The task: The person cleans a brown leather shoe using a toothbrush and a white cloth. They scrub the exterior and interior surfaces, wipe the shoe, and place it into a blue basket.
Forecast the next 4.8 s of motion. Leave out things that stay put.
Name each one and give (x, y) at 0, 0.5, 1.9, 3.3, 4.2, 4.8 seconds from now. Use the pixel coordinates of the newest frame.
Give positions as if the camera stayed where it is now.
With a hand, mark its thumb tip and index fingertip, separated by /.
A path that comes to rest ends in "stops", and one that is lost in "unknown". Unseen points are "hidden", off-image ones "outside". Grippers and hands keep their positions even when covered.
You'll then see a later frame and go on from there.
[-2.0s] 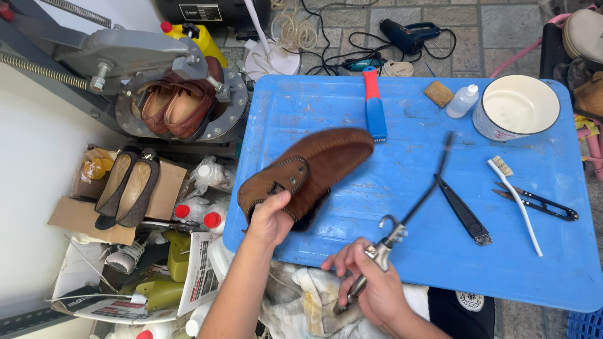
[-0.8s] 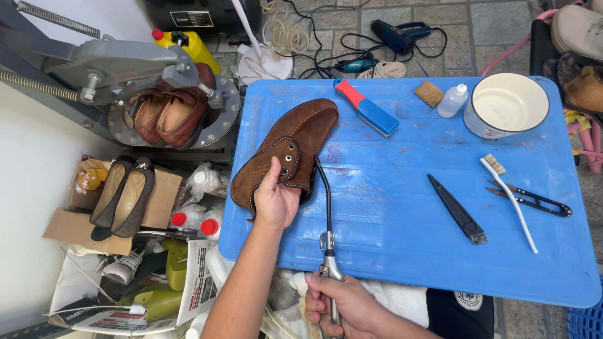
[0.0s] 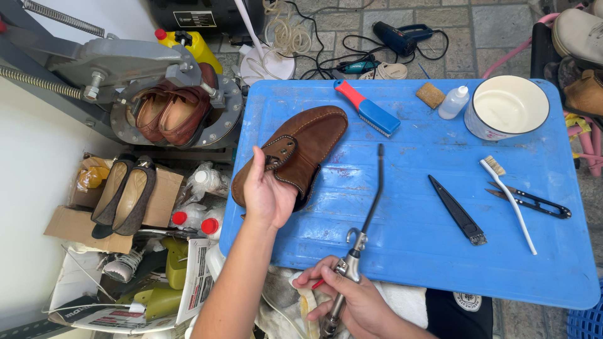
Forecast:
brown leather shoe: (294, 153) (289, 151) (289, 151) (318, 184) (396, 233) (394, 238)
metal air blow gun with black nozzle: (358, 247) (346, 267) (165, 287) (180, 258) stops
white toothbrush: (512, 201) (512, 201) (512, 201) (512, 201) (536, 191) (556, 104)
left hand: (255, 148)/(290, 136) (273, 229)/(263, 189) (156, 269)/(157, 266) (276, 202)/(264, 193) (377, 156)/(391, 140) (378, 163)/(392, 148)
right hand: (327, 267)/(316, 275) (302, 288)/(292, 272) (258, 305)/(244, 286) (408, 223)/(417, 192) (529, 201)/(540, 188) (562, 109)/(562, 102)

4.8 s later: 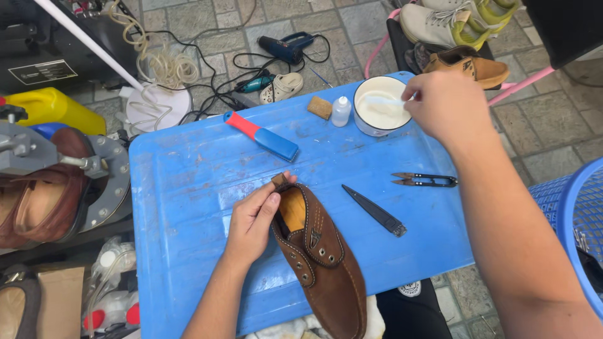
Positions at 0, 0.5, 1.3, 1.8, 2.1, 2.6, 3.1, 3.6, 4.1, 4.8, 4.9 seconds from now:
white toothbrush: (403, 104) (398, 109) (408, 102) (330, 174) (318, 182) (313, 180) (314, 180) (319, 183) (319, 185) (317, 186) (317, 178)
left hand: (277, 196)/(287, 176) (293, 195)/(307, 181) (288, 195)/(295, 185) (271, 224)/(293, 185) (263, 229)/(291, 184) (260, 230)/(291, 183) (258, 231)/(290, 183) (262, 231)/(293, 187) (269, 237)/(296, 189) stops
right hand: (411, 105)/(409, 99) (408, 109)/(407, 105) (412, 112)/(416, 103) (346, 177)/(340, 165) (332, 185)/(327, 178) (326, 186)/(324, 179) (329, 186)/(326, 179) (330, 188)/(326, 181) (329, 188)/(327, 179) (327, 187)/(325, 179) (327, 184)/(325, 174)

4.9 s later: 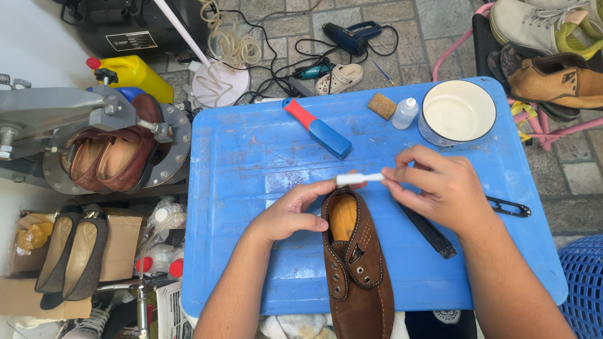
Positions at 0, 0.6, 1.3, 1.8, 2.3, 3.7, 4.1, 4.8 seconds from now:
white toothbrush: (383, 176) (383, 174) (383, 180) (381, 181) (380, 179) (380, 181) (381, 171) (391, 164)
left hand: (325, 229)/(354, 185) (331, 228)/(357, 185) (330, 229)/(357, 186) (330, 229)/(356, 187) (331, 229)/(355, 185) (330, 231)/(356, 183) (334, 225)/(356, 181) (336, 196)/(346, 180)
right hand: (389, 183)/(389, 173) (388, 181)/(389, 172) (388, 183)/(389, 174) (386, 184)/(386, 174) (384, 182)/(388, 175) (385, 184)/(386, 175) (384, 180)/(387, 172) (391, 174)/(394, 160)

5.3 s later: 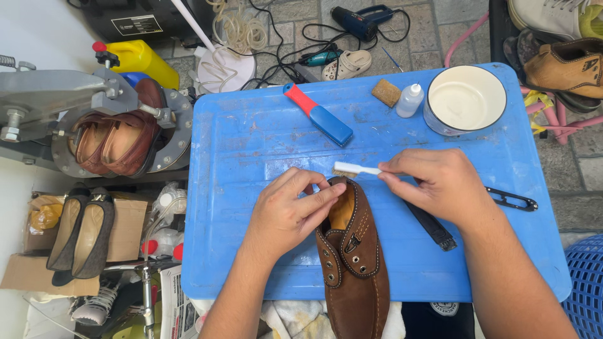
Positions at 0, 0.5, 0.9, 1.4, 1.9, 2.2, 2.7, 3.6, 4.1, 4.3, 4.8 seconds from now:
brown leather shoe: (352, 254) (354, 257) (355, 258) (305, 232) (302, 209) (301, 210) (301, 210) (294, 206) (306, 209) stops
white toothbrush: (381, 171) (385, 185) (395, 179) (360, 209) (367, 177) (362, 179) (359, 182) (503, 111) (506, 109) (514, 118) (346, 213)
left hand: (331, 202)/(345, 187) (326, 207)/(326, 200) (328, 237)/(309, 221) (283, 230)/(292, 203) (276, 228)/(272, 234) (286, 238)/(283, 242) (317, 235)/(294, 242) (291, 219)/(267, 198) (320, 236)/(297, 202) (310, 232)/(291, 198) (310, 231)/(295, 191)
right hand: (385, 179)/(386, 171) (388, 192)/(393, 184) (379, 197)/(375, 182) (353, 220)/(356, 216) (349, 201)/(354, 194) (350, 202)/(353, 193) (354, 204)/(353, 195) (517, 117)/(518, 106) (520, 114)/(515, 110) (526, 123)/(528, 119) (361, 224)/(353, 211)

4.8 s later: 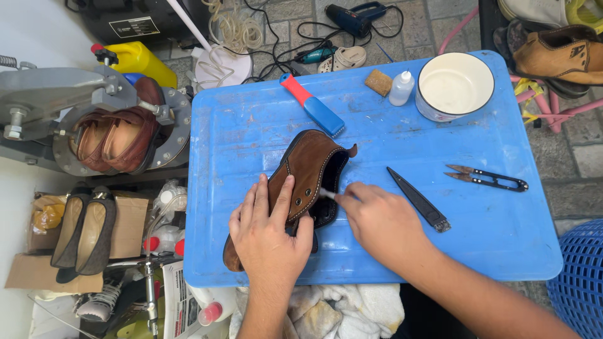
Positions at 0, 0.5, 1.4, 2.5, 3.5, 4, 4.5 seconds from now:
white toothbrush: (339, 198) (343, 169) (332, 230) (348, 158) (326, 205) (342, 223) (350, 203)
right hand: (353, 208)/(345, 196) (352, 195)/(338, 177) (347, 234)/(341, 228) (364, 180)/(350, 159) (336, 214)/(330, 203) (349, 229)/(345, 221) (350, 223)/(345, 213)

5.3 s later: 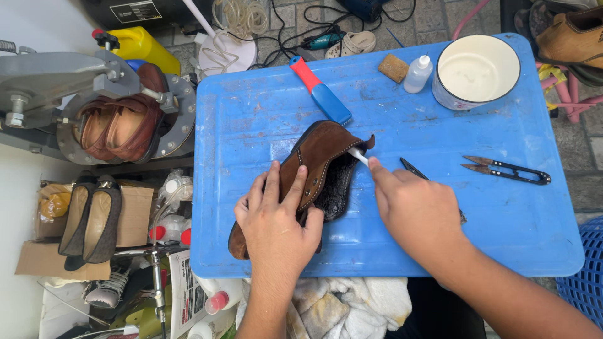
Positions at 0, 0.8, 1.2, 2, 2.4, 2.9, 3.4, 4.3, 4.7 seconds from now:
brown leather shoe: (307, 184) (305, 186) (305, 186) (305, 189) (306, 186) (308, 188) (308, 187) (276, 165) (279, 164)
white toothbrush: (368, 163) (343, 197) (334, 215) (333, 217) (347, 188) (340, 204) (345, 214) (454, 194) (454, 194)
left hand: (313, 209)/(302, 169) (312, 210)/(301, 170) (312, 209)/(301, 169) (310, 212)/(301, 171) (310, 212)/(302, 170) (311, 216)/(308, 173) (311, 213)/(308, 172) (253, 147)/(246, 131) (298, 305)/(303, 283)
right hand: (377, 186)/(373, 168) (349, 205)/(345, 198) (347, 220)/(339, 206) (335, 218)/(331, 212) (346, 206)/(343, 203) (344, 212)/(339, 204) (362, 217)/(358, 209) (317, 329)/(324, 296) (352, 297)/(362, 291)

